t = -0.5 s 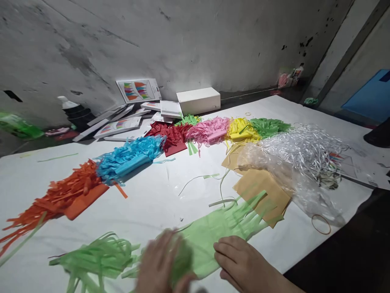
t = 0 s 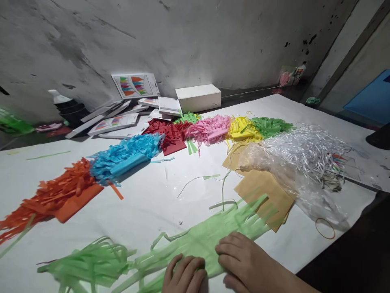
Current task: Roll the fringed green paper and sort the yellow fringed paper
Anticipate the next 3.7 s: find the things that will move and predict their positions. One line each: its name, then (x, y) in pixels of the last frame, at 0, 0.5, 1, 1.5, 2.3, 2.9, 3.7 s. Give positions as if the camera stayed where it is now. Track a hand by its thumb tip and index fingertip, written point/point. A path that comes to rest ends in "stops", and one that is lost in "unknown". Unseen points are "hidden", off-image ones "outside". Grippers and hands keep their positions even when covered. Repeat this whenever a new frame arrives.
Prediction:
light green fringed paper sheet: (200, 243) (206, 239) (206, 234) (209, 239) stops
right hand: (223, 274)/(218, 266) (223, 234)/(222, 244) (217, 222)/(213, 219) (221, 225)/(217, 224) (226, 245)/(227, 246) (222, 244)/(224, 247) (224, 231)/(223, 234)

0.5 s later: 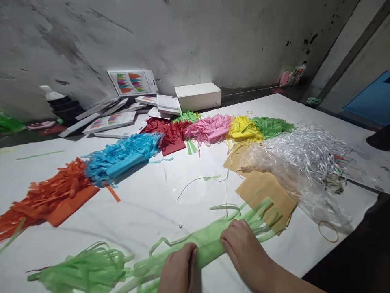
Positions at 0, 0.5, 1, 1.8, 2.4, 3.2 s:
right hand: (225, 238)/(224, 249) (218, 225)/(214, 222) (223, 228)/(218, 227) (229, 249)/(229, 250) (224, 248)/(226, 251) (225, 234)/(224, 238)

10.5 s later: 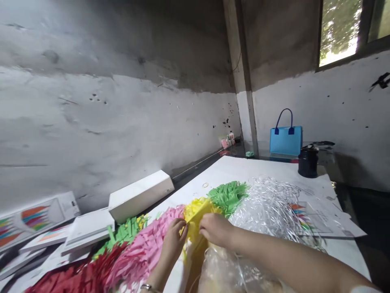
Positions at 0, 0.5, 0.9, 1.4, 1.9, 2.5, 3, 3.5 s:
stack of yellow fringed paper: (198, 216) (193, 248) (196, 272) (196, 275) (196, 271) (197, 272) (184, 277) (160, 209)
yellow fringed paper sheet: hidden hidden hidden hidden hidden hidden (213, 220) (276, 223)
left hand: (191, 223)/(189, 227) (178, 240)/(181, 236) (177, 267)/(178, 264) (184, 278)/(181, 262) (185, 272)/(183, 260) (181, 273)/(186, 256) (155, 285)/(169, 263) (149, 192)/(154, 188)
right hand: (200, 233)/(202, 235) (186, 250)/(187, 258) (182, 277)/(181, 267) (191, 260)/(185, 259) (190, 268)/(189, 272) (190, 264)/(186, 260) (219, 197)/(221, 197) (294, 209)/(285, 200)

